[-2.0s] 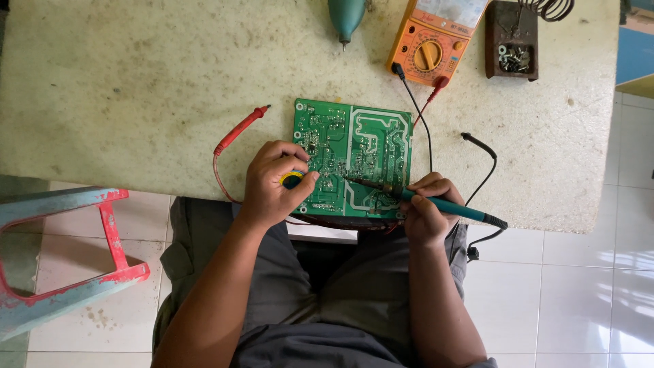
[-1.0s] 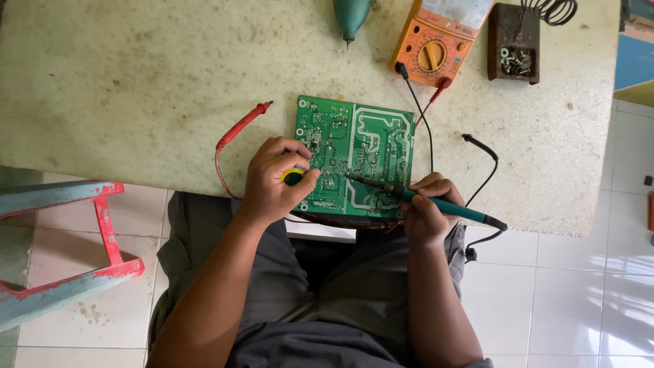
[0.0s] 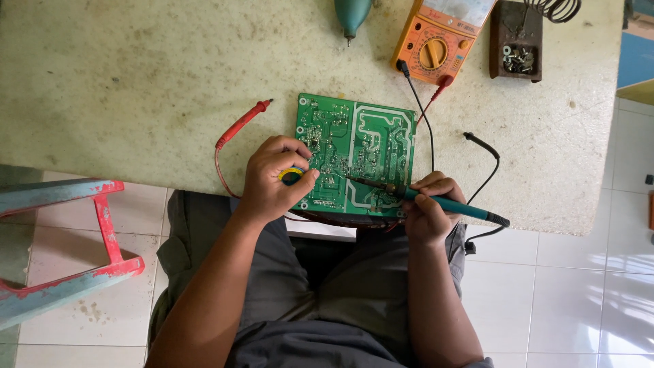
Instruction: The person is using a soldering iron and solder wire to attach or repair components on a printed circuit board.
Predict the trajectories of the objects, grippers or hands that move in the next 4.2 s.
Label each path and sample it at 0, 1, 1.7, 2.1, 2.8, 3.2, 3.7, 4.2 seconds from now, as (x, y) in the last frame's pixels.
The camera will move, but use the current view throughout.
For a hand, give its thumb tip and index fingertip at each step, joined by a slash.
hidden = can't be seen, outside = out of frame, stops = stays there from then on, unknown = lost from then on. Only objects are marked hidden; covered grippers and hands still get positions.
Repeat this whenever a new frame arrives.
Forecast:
teal soldering iron: (426, 198) (425, 199) (426, 197) (451, 172) (440, 181) stops
yellow solder wire spool: (290, 176) (291, 176) (289, 175) (297, 150) (317, 142) stops
left hand: (317, 170)/(306, 175) (316, 170)/(307, 176) (316, 169)/(306, 175) (327, 139)/(316, 145) (343, 138)/(329, 140) stops
right hand: (415, 197)/(426, 198) (413, 197)/(421, 198) (422, 197)/(430, 196) (446, 177)/(455, 170) (430, 179)/(441, 179) (428, 180)/(438, 179) stops

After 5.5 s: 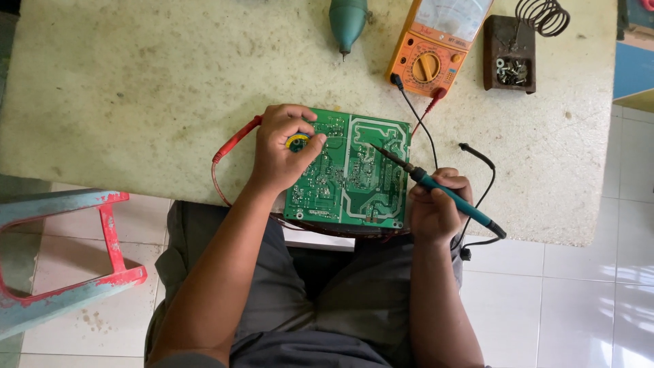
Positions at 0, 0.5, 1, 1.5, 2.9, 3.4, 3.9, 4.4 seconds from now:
teal soldering iron: (435, 188) (418, 166) (415, 170) (412, 173) (412, 173) (412, 172) (415, 173) (408, 171)
left hand: (323, 135)/(310, 144) (316, 131)/(306, 140) (315, 131)/(306, 139) (315, 130)/(306, 139) (316, 130)/(307, 139) (316, 131)/(308, 139) (312, 128)/(304, 139) (311, 128)/(303, 138)
right hand: (434, 190)/(440, 185) (413, 168)/(424, 167) (408, 170)/(419, 171) (403, 170)/(416, 173) (404, 169)/(417, 171) (405, 169)/(418, 170) (406, 170)/(419, 172) (399, 169)/(412, 171)

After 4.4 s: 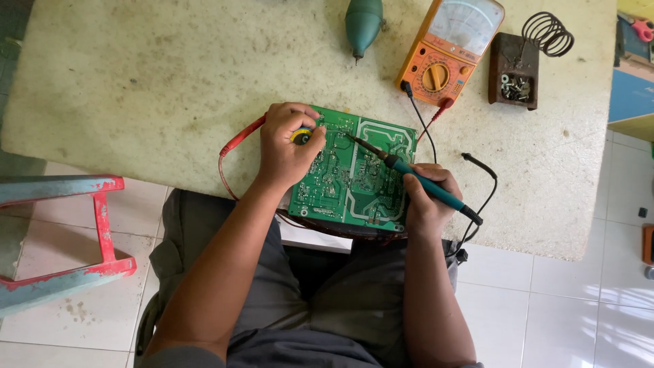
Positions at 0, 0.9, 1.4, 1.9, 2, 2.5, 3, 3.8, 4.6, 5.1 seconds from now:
teal soldering iron: (413, 176) (411, 176) (412, 175) (410, 176) (410, 176) (410, 176) (409, 175) (408, 174) (406, 176) (436, 184)
yellow solder wire spool: (301, 136) (300, 136) (298, 135) (298, 136) (298, 136) (298, 137) (299, 136) (296, 137) (296, 136) (296, 150)
left hand: (322, 127)/(314, 136) (321, 127)/(314, 136) (319, 126)/(312, 135) (318, 126)/(311, 135) (318, 127)/(312, 136) (318, 127)/(311, 136) (318, 127)/(311, 136) (314, 126)/(309, 136) (314, 125)/(310, 135) (321, 137)/(316, 149)
right hand: (404, 174)/(417, 176) (402, 173)/(414, 174) (406, 173)/(418, 175) (403, 173)/(416, 174) (403, 173)/(415, 174) (401, 173)/(415, 173) (401, 173)/(414, 173) (400, 172)/(413, 172) (397, 173)/(409, 171) (436, 187)/(445, 180)

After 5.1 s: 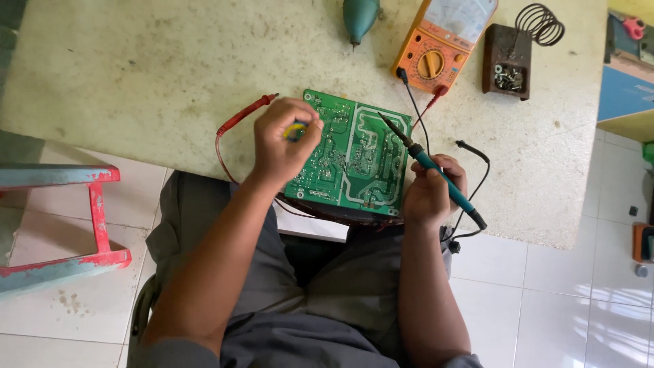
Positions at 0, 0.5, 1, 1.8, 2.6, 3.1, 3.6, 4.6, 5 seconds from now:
teal soldering iron: (431, 170) (432, 198) (452, 202) (443, 205) (437, 201) stops
yellow solder wire spool: (294, 131) (338, 195) (340, 167) stops
left hand: (319, 118)/(314, 130) (361, 184)/(351, 189) (361, 157)/(354, 163) (361, 158)/(353, 163) (350, 155)/(344, 162) stops
right hand: (431, 172)/(440, 166) (422, 197)/(431, 194) (447, 205)/(452, 195) (432, 198)/(439, 198) (428, 196)/(433, 194) (426, 196)/(432, 193) stops

